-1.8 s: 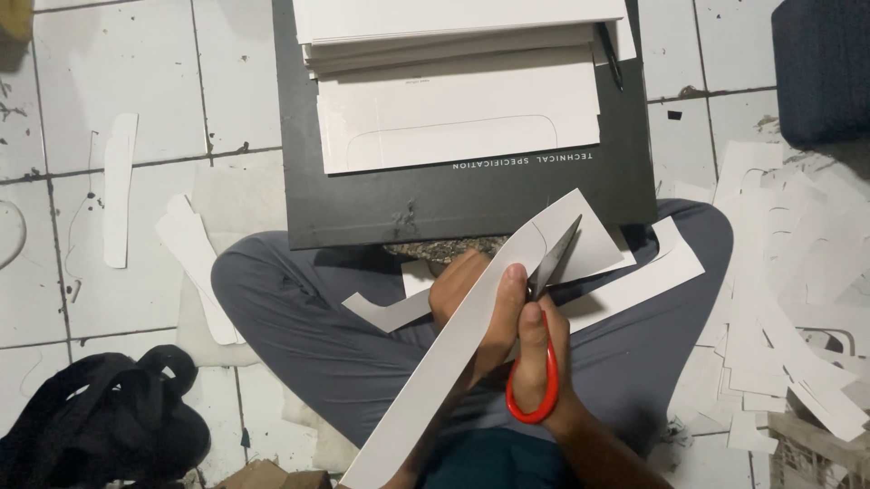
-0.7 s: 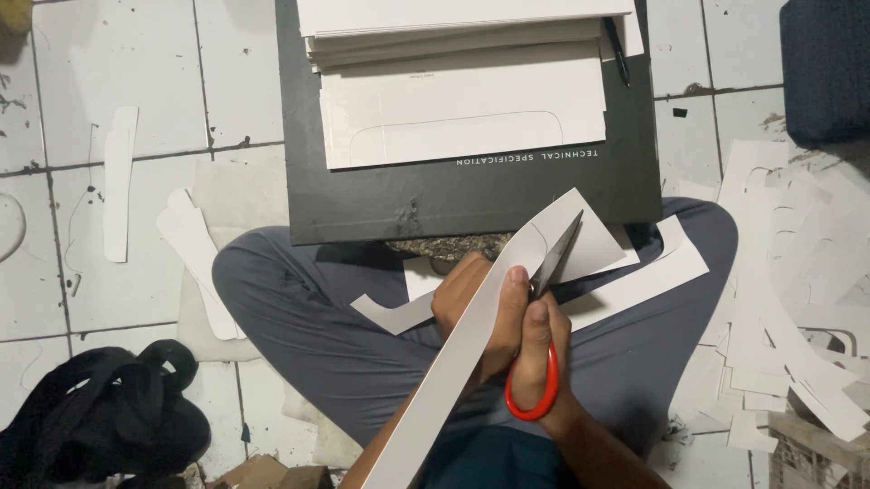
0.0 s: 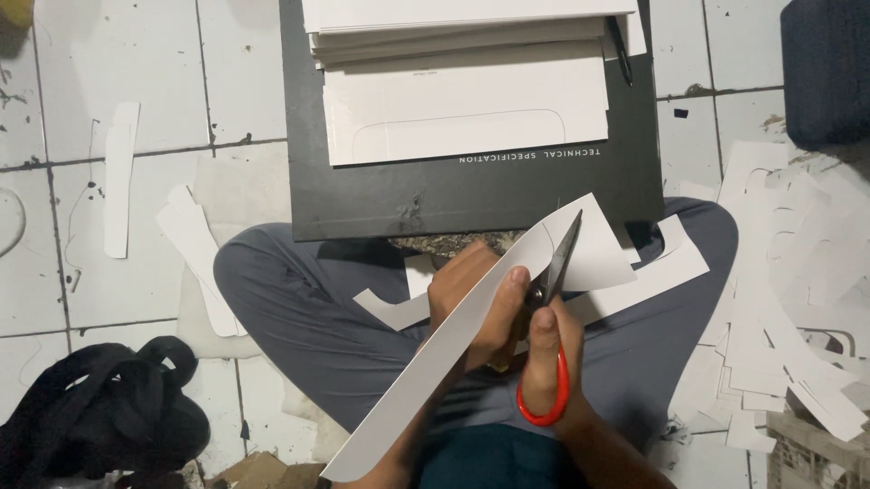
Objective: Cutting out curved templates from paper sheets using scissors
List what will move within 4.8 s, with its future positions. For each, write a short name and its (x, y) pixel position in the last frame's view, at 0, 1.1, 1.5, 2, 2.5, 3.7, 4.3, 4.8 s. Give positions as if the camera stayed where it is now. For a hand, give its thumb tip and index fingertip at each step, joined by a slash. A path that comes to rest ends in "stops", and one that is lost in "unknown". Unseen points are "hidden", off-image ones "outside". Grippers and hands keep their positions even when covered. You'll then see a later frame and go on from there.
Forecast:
scissors with red and yellow handles: (546, 302) (560, 320) (562, 326) (560, 329) (565, 311) (501, 265) (549, 275) (599, 259)
white paper template sheet: (442, 350) (432, 328) (428, 320) (421, 315) (397, 300) (178, 257) stops
white paper template sheet: (466, 118) (466, 118) (466, 118) (466, 118) (466, 118) (466, 118) (466, 118) (433, 188)
left hand: (525, 277)/(513, 298) (532, 286)/(513, 309) (528, 287)/(516, 313) (524, 289)/(510, 311) (496, 306)/(483, 318) (266, 271)/(256, 257) (369, 162)/(318, 144) (290, 210)/(288, 191)
right hand: (546, 317)/(506, 291) (563, 329)/(526, 331) (562, 335)/(529, 341) (556, 342)/(529, 344) (554, 317)/(535, 291) (483, 281)/(476, 274) (527, 285)/(516, 278) (600, 267)/(576, 229)

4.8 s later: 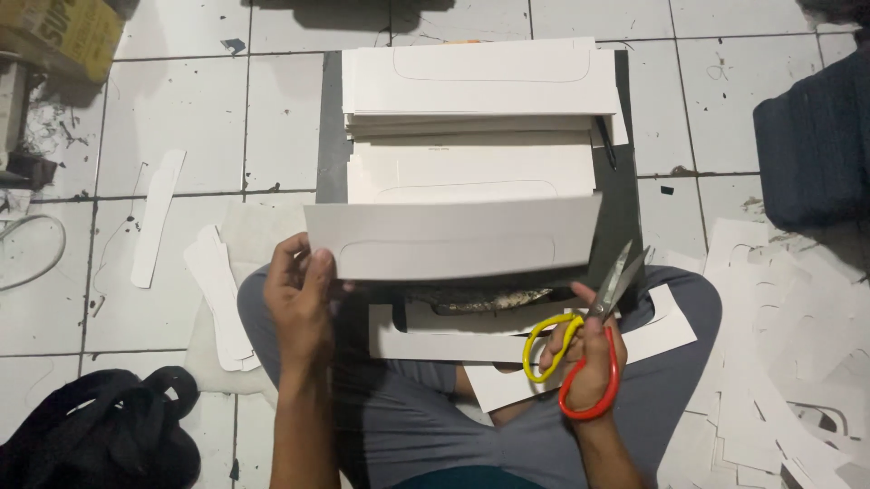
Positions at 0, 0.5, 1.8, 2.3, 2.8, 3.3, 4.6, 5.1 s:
scissors with red and yellow handles: (597, 314) (574, 307) (512, 351) (515, 353) (509, 354) (503, 359) (467, 376) (481, 362)
white paper template sheet: (451, 240) (411, 292) (388, 320) (388, 324) (377, 320) (366, 311) (382, 209) (399, 207)
left hand: (326, 252)/(324, 236) (363, 326)/(370, 343) (460, 323)/(470, 338) (463, 333)/(474, 330) (455, 340)/(460, 321) (449, 353)/(457, 321) (407, 283)/(413, 318) (429, 288)/(430, 319)
right hand: (597, 321)/(576, 286) (556, 311)/(553, 311) (497, 361)/(486, 349) (503, 360)/(486, 354) (501, 366)/(485, 364) (494, 370)/(480, 377) (464, 387)/(445, 378) (477, 373)/(461, 377)

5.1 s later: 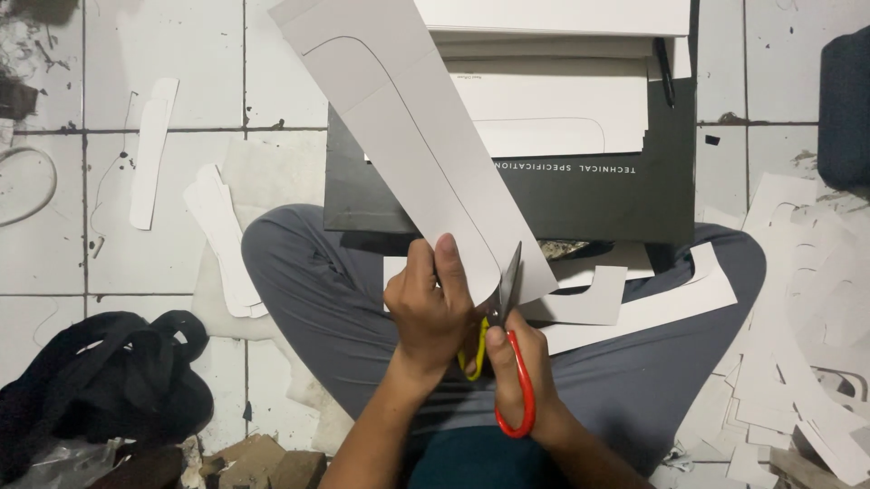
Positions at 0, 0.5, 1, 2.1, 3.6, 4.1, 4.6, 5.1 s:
scissors with red and yellow handles: (498, 321) (502, 316) (502, 317) (497, 321) (495, 328) (490, 343) (503, 335) (514, 338)
white paper template sheet: (415, 143) (406, 148) (400, 157) (433, 144) (459, 159) (446, 179) (474, 204) (478, 198)
left hand: (446, 239)/(445, 274) (449, 246)/(451, 280) (446, 250)/(450, 286) (446, 241)/(443, 270) (447, 240)/(440, 271) (434, 223)/(430, 249) (458, 242)/(449, 271) (463, 249)/(458, 272)
right hand: (493, 332)/(475, 335) (500, 334)/(487, 346) (500, 335)/(489, 341) (494, 330)/(468, 326) (490, 332)/(476, 347) (481, 352)/(467, 360) (490, 344)/(484, 358) (494, 346)/(491, 349)

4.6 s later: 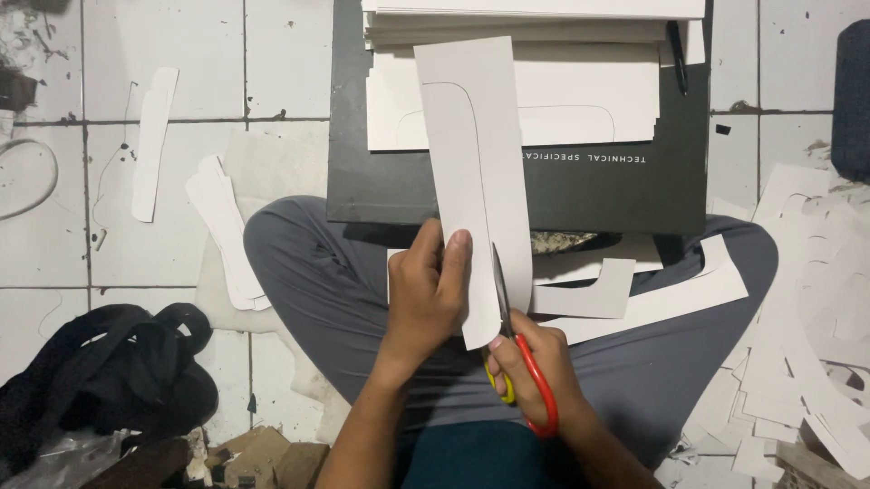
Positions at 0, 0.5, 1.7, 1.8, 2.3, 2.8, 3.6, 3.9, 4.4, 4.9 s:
scissors with red and yellow handles: (507, 330) (519, 333) (520, 333) (528, 323) (529, 323) (533, 323) (522, 331) (523, 331) (526, 336) (526, 343)
white paper template sheet: (480, 197) (484, 191) (486, 210) (505, 228) (502, 231) (504, 233) (483, 287) (487, 294) stops
left hand: (463, 235)/(454, 265) (468, 243)/(463, 266) (473, 250)/(473, 269) (488, 261)/(482, 286) (489, 269)/(480, 292) (491, 273)/(494, 290) (450, 230)/(452, 255) (455, 235)/(456, 258) (456, 234)/(457, 259) (458, 233)/(465, 253)
right hand: (495, 339)/(488, 353) (498, 341)/(495, 344) (502, 337)/(492, 328) (503, 330)/(503, 331) (502, 327)/(511, 336) (505, 325)/(510, 328) (490, 339)/(494, 342) stops

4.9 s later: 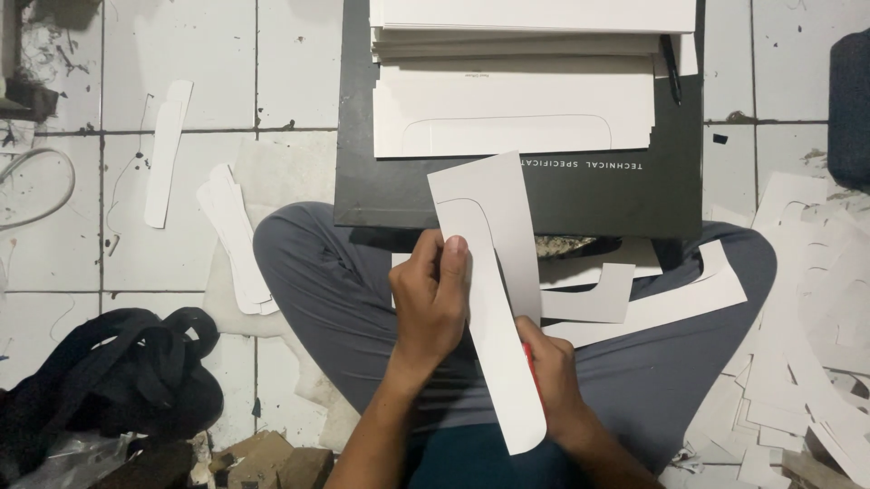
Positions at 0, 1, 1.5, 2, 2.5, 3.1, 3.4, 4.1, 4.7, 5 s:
scissors with red and yellow handles: (527, 350) (533, 324) (539, 310) (543, 307) (545, 310) (544, 315) (545, 319) (538, 334) (536, 347) (541, 354)
white paper template sheet: (489, 306) (513, 347) (516, 354) (512, 357) (506, 359) (478, 359) (454, 362) (408, 363) (382, 372) (373, 373)
left hand: (460, 241)/(466, 260) (489, 257)/(484, 283) (497, 264)/(487, 293) (506, 270)/(497, 293) (510, 272)/(497, 300) (509, 272)/(492, 299) (508, 271)/(497, 293) (489, 283)/(455, 300) (478, 298)/(445, 313) (478, 307)/(440, 321)
right hand: (494, 346)/(500, 352) (503, 328)/(504, 331) (508, 318)/(510, 320) (529, 311)/(514, 309) (529, 316)/(516, 314) (530, 320)/(520, 334) (535, 323)/(519, 334) (524, 343)/(511, 351) (525, 362)/(516, 375) (530, 370)/(522, 381)

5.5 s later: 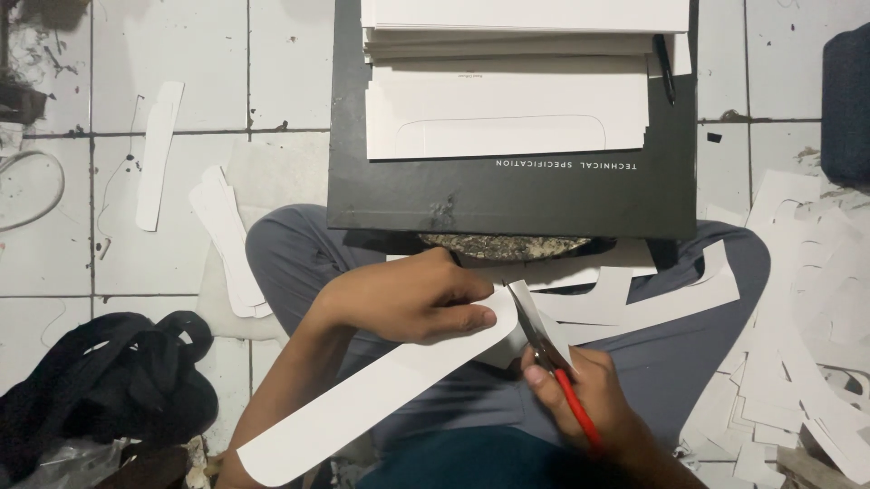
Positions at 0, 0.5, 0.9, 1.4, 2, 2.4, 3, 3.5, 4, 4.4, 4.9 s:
scissors with red and yellow handles: (545, 357) (558, 344) (477, 335) (409, 319) (522, 299) (544, 313) (574, 312) (568, 315) (623, 290) (621, 274) (559, 289)
white paper template sheet: (379, 384) (385, 376) (422, 320) (219, 291) (225, 248) stops
white paper template sheet: (506, 117) (506, 117) (506, 117) (506, 117) (506, 117) (506, 117) (502, 124) (502, 119) (472, 164) (451, 233) (380, 240)
left hand: (489, 319)/(445, 329) (484, 312)/(444, 327) (386, 245)/(402, 248) (187, 278)/(203, 279) (281, 236)/(275, 223) (415, 147)/(369, 123) (377, 147)/(346, 120) (384, 148)/(353, 125) (311, 180)/(294, 163) (316, 223)/(315, 211) (464, 250)/(478, 264)
right hand: (532, 371)/(523, 383) (548, 356)/(524, 351) (455, 351)/(454, 358) (392, 339)/(389, 342) (503, 308)/(494, 308) (524, 321)/(509, 322) (555, 318)/(540, 315) (550, 320)/(534, 321) (619, 298)/(589, 271) (609, 266)/(583, 314) (543, 306)/(518, 283)

